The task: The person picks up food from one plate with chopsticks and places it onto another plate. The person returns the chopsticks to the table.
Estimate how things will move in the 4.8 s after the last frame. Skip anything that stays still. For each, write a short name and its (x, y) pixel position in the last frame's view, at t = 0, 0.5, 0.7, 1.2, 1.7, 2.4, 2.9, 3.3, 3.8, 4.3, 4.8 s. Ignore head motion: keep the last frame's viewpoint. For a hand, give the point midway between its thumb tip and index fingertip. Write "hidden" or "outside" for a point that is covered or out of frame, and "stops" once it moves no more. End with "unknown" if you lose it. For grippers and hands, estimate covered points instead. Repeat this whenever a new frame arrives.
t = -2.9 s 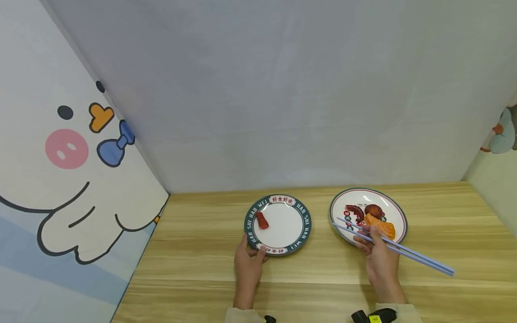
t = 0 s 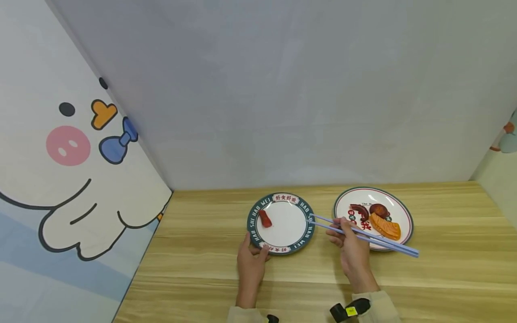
pair of light blue chopsticks: (362, 235) (355, 233) (352, 232) (345, 230) (336, 230) (328, 227) (319, 226) (315, 226) (311, 225) (306, 223) (302, 223)
right hand: (330, 214) (325, 213) (322, 212) (315, 212) (307, 213) (299, 212) (293, 213) (288, 213) (284, 214) (281, 213) (277, 212)

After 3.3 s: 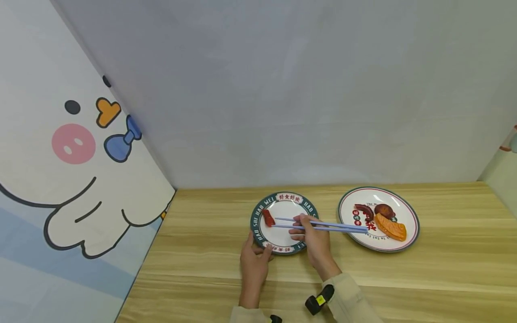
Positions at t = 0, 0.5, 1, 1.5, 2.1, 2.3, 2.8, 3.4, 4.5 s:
pair of light blue chopsticks: (319, 226) (315, 225) (310, 223) (306, 223) (304, 222) (304, 222) (309, 223) (316, 225) (332, 229)
small red piece of meat: (268, 218) (268, 218) (268, 218) (268, 218) (267, 217) (267, 218) (270, 219) (273, 218) (283, 218)
right hand: (292, 213) (288, 213) (285, 213) (281, 212) (279, 212) (279, 212) (284, 213) (290, 213) (303, 214)

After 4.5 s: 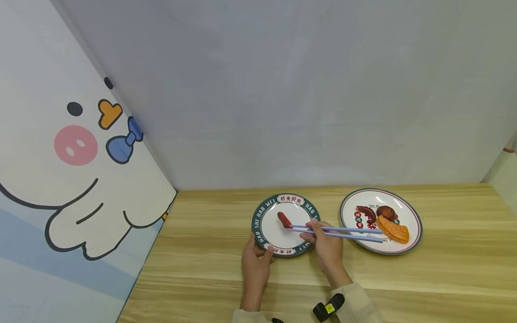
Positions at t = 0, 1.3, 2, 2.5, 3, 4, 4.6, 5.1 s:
pair of light blue chopsticks: (334, 231) (352, 234) (365, 235) (373, 236) (384, 238) (401, 243) (412, 247) (416, 249)
small red piece of meat: (284, 220) (301, 218) (312, 216) (319, 215) (328, 213) (343, 215) (354, 218) (358, 220)
right hand: (305, 217) (322, 216) (334, 215) (342, 215) (352, 215) (371, 216) (375, 220) (379, 221)

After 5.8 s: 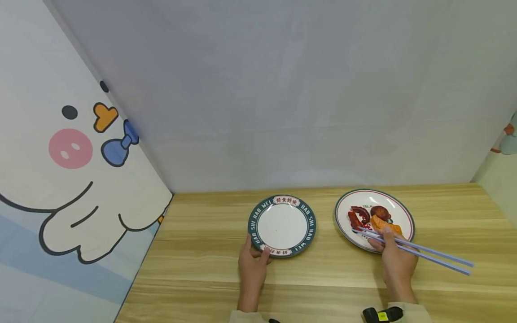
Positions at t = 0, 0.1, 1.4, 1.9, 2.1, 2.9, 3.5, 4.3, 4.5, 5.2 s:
pair of light blue chopsticks: (410, 249) (410, 248) (407, 248) (411, 249) (412, 249) (405, 248) (384, 248) (359, 249) (356, 249) (347, 255)
right hand: (373, 221) (372, 220) (370, 222) (372, 222) (372, 222) (365, 221) (343, 225) (326, 233) (324, 234) (321, 235)

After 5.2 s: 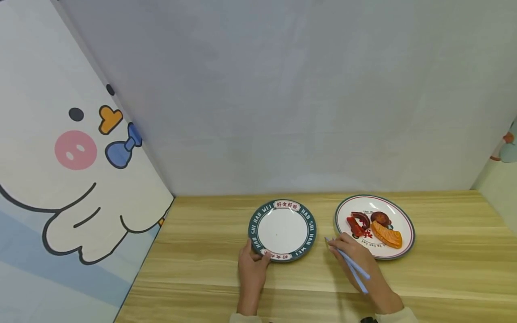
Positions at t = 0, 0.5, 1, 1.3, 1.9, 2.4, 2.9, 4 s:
pair of light blue chopsticks: (347, 260) (341, 267) (337, 277) (336, 281) stops
right hand: (322, 240) (319, 245) (316, 251) (318, 253) (316, 263) (316, 264) (316, 262) (320, 264)

